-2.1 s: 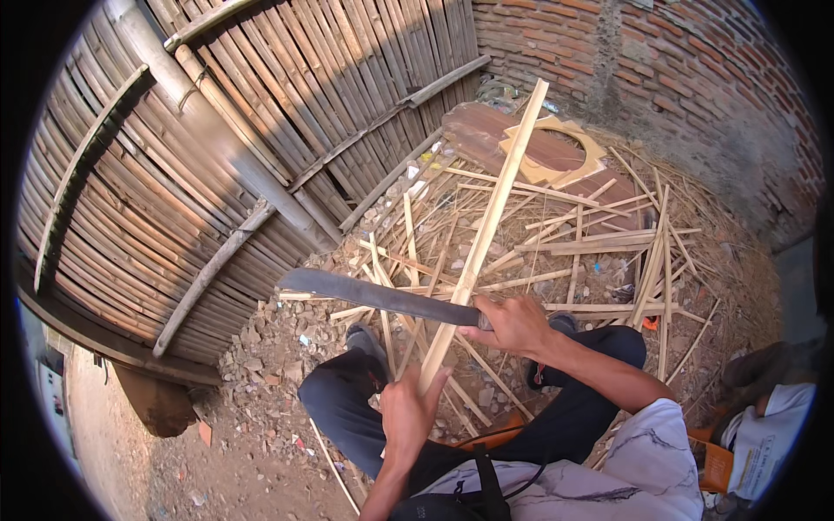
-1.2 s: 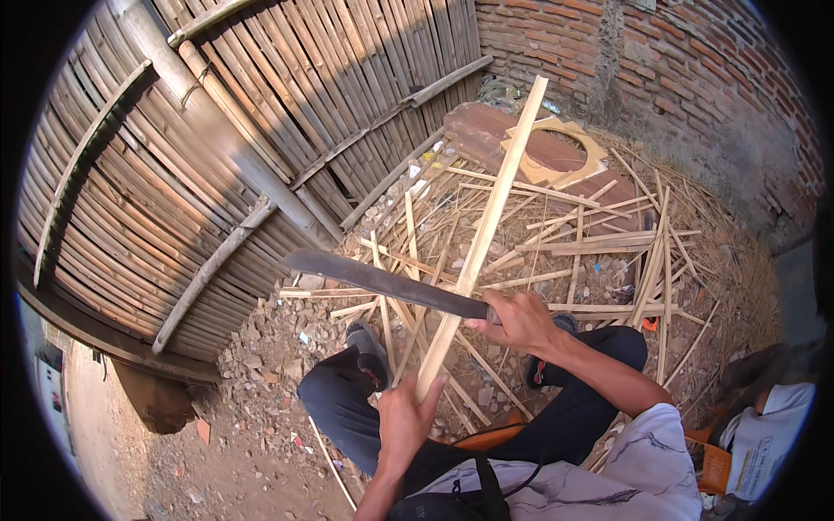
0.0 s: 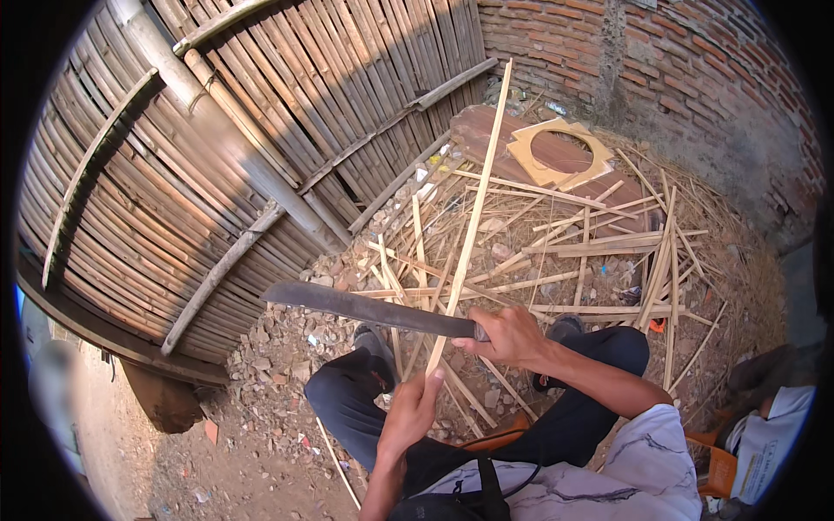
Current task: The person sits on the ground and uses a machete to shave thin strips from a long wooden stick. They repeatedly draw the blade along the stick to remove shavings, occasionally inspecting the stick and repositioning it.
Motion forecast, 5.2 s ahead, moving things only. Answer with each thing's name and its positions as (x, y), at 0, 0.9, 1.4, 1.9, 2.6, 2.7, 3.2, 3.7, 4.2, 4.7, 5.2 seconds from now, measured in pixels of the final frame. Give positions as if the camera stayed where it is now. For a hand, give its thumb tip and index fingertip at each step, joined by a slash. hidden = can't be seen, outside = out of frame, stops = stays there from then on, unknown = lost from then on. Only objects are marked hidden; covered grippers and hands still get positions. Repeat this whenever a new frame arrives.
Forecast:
machete: (388, 313) (414, 283) (527, 180) (547, 181) (393, 340) (389, 341) (385, 340) (390, 335) (496, 235) (425, 277) (452, 269)
long flat bamboo strip: (470, 237) (477, 248) (486, 283) (497, 282) (487, 255) (485, 253) (487, 248) (483, 256) (425, 343) (394, 337) (393, 295)
left hand: (437, 373)/(436, 390) (433, 394)/(421, 400) (398, 434)/(375, 449) (436, 401)/(434, 395) (446, 368)/(448, 387) (444, 369)/(448, 388) (447, 362)/(452, 382) (437, 372)/(439, 369) (385, 384)/(380, 388) (404, 335)/(401, 325) (328, 233)/(325, 211)
right hand: (457, 343)/(479, 327) (478, 310)/(492, 292) (512, 248)/(517, 255) (515, 250)/(528, 259) (463, 367)/(494, 348) (462, 365)/(492, 345) (457, 367)/(491, 345) (458, 362)/(489, 347) (487, 325)/(486, 310) (430, 343)/(428, 336) (448, 328)/(447, 325)

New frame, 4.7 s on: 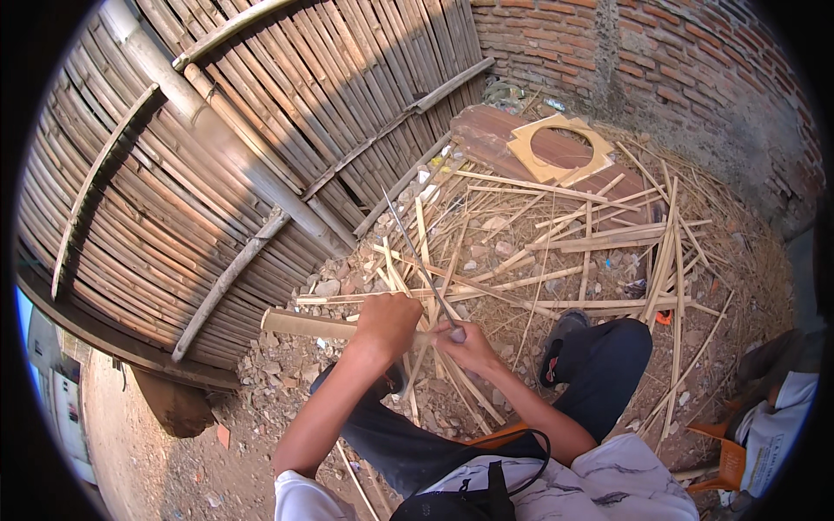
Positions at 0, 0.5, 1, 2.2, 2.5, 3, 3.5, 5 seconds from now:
machete: (427, 276) (454, 267) (494, 274) (467, 302) (471, 301) (463, 286) (465, 300) (495, 339)
long flat bamboo strip: (397, 335) (394, 294) (431, 264) (433, 272) (439, 273) (434, 272) (421, 275) (424, 279)
left hand: (407, 333)/(404, 323) (325, 233)/(323, 214) (357, 168)/(388, 206) (391, 200)/(402, 207) (403, 202)/(411, 212) (395, 207)/(406, 215) (370, 210)/(381, 219) (369, 218)/(377, 232)
right hand: (434, 340)/(432, 334) (452, 325)/(451, 323) (483, 328)/(487, 335) (467, 344)/(474, 349) (465, 344)/(474, 349) (463, 342)/(471, 345) (468, 351)/(475, 353) (482, 371)/(490, 374)

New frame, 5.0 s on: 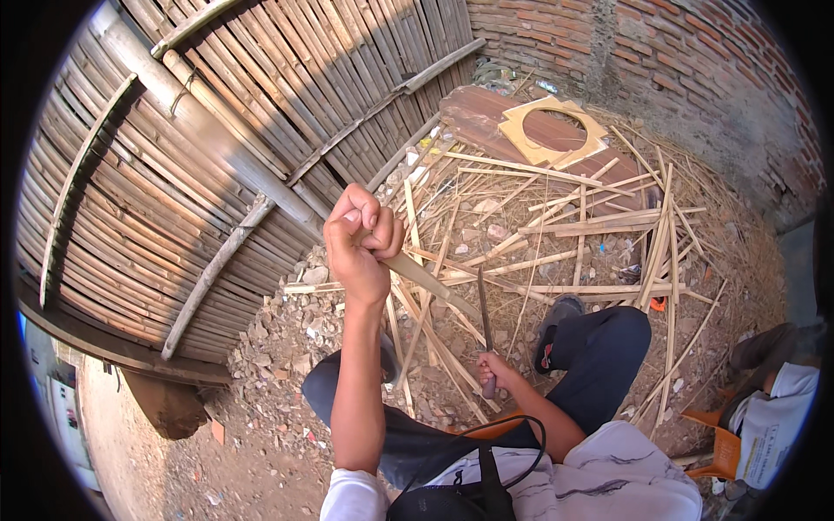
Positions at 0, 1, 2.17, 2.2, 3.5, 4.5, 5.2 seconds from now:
machete: (486, 326) (443, 289) (459, 296) (454, 286) (473, 296) (469, 268) (465, 298)
left hand: (354, 209)/(363, 224) (333, 202)/(360, 179) (357, 201)/(386, 177) (357, 201)/(387, 179) (345, 211)/(365, 218) (368, 207)/(381, 221) (375, 208)/(384, 228)
right hand: (475, 359)/(483, 362) (439, 344)/(448, 349) (449, 345)/(458, 349) (447, 343)/(456, 347) (462, 355)/(472, 359) (466, 339)/(479, 341) (464, 341)/(474, 345)

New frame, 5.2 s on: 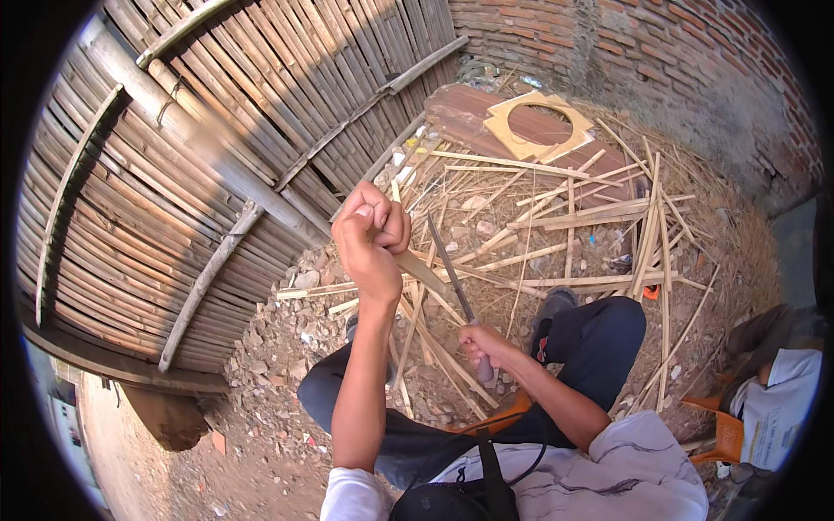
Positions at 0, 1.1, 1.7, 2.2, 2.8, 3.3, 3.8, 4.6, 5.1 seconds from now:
machete: (460, 294) (460, 289) (440, 285) (468, 266) (494, 272) (471, 292) (486, 273) (501, 253) (460, 292)
long flat bamboo strip: (420, 271) (403, 284) (403, 286) (414, 281) (429, 271) (430, 271) (419, 274) (412, 273) (422, 270)
left hand: (366, 204)/(376, 224) (327, 229)/(339, 248) (329, 248)/(343, 275) (350, 234)/(361, 252) (377, 211)/(389, 237) (382, 210)/(391, 234) (362, 216)/(373, 238) (349, 213)/(359, 235) (367, 209)/(385, 231)
right hand: (460, 337)/(471, 341) (474, 310)/(469, 339) (467, 313)/(464, 352) (485, 298)/(474, 339) (502, 308)/(487, 348) (486, 312)/(481, 353) (503, 294)/(494, 336) (510, 294)/(493, 333) (484, 305)/(480, 342)

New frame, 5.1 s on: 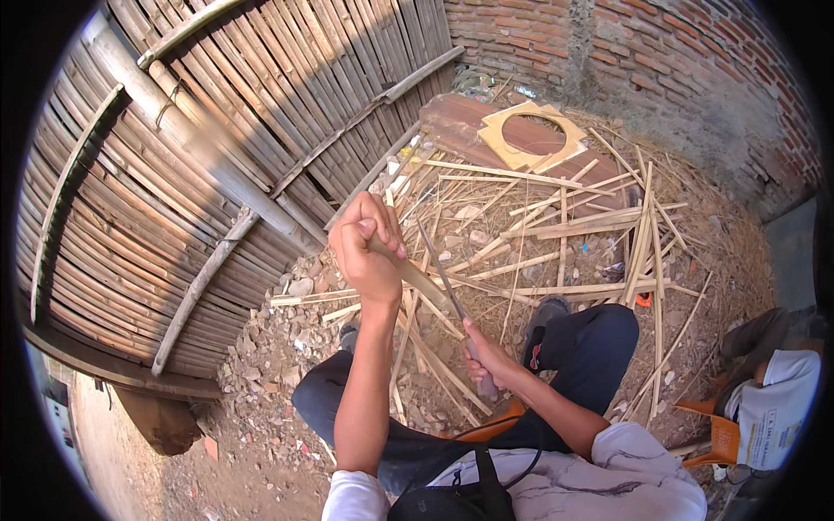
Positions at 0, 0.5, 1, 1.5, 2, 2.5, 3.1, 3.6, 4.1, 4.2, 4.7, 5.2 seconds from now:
machete: (453, 300) (453, 295) (454, 308) (451, 296) (467, 317) (454, 303) (477, 337) (472, 245) (441, 207) (442, 204) (435, 212) (447, 211)
long flat bamboo strip: (417, 277) (418, 278) (413, 283) (417, 278) (417, 283) (410, 290) (403, 290) (382, 328) (404, 286) (417, 272) (432, 260) (445, 293)
left hand: (363, 217)/(381, 239) (367, 218)/(381, 237) (356, 225)/(367, 245) (362, 227)/(374, 250) (360, 233)/(373, 256) (348, 240)/(361, 262) (341, 233)/(367, 264) (204, 447)/(228, 445) (282, 431)/(246, 425) (359, 394)/(311, 366) (413, 368)/(412, 374) (415, 398)/(412, 413)
right hand: (478, 313)/(474, 349) (468, 320)/(471, 356) (462, 320)/(469, 351) (466, 322)/(473, 351) (472, 326)/(480, 353) (465, 328)/(458, 350) (479, 339)/(486, 362) (479, 296)/(488, 297) (460, 262)/(471, 258) (460, 266)/(469, 261) (473, 270)/(484, 264) (516, 242)/(516, 229)

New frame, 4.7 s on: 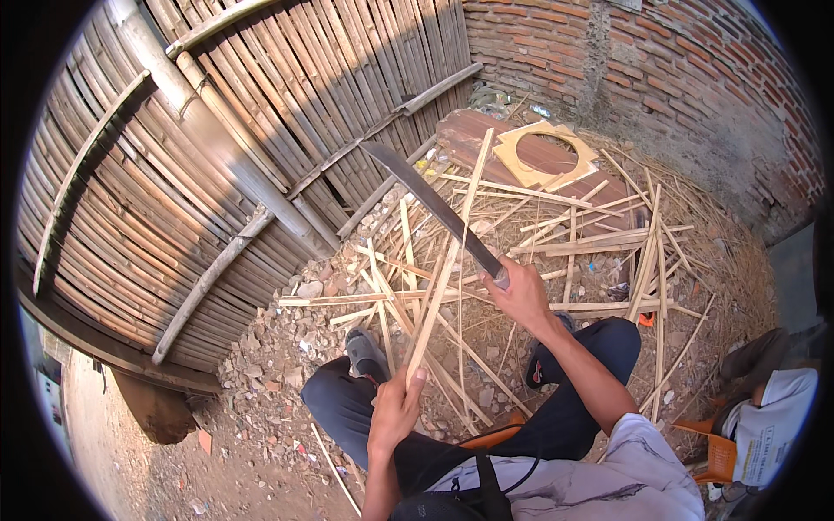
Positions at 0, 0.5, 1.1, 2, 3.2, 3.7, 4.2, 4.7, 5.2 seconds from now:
machete: (452, 221) (463, 222) (530, 191) (552, 148) (586, 158) (610, 164) (593, 184) (471, 299) (446, 314)
long flat bamboo strip: (447, 267) (457, 300) (435, 327) (454, 292) (498, 310) (495, 301) (424, 291) (403, 317) (411, 305)
left hand: (422, 370)/(420, 377) (421, 400)/(416, 416) (401, 422)/(398, 443) (409, 386)/(429, 418) (438, 410)/(453, 416) (397, 437)/(398, 431) (320, 396)/(313, 408) (374, 314)/(357, 311) (388, 302)/(380, 297)
right hand: (485, 280)/(496, 275) (527, 256)/(527, 244) (563, 227)/(567, 224) (538, 183)/(524, 202) (554, 187)/(561, 205) (584, 171)/(586, 187) (588, 181)/(574, 202) (483, 321)/(471, 348) (456, 333)/(450, 360)

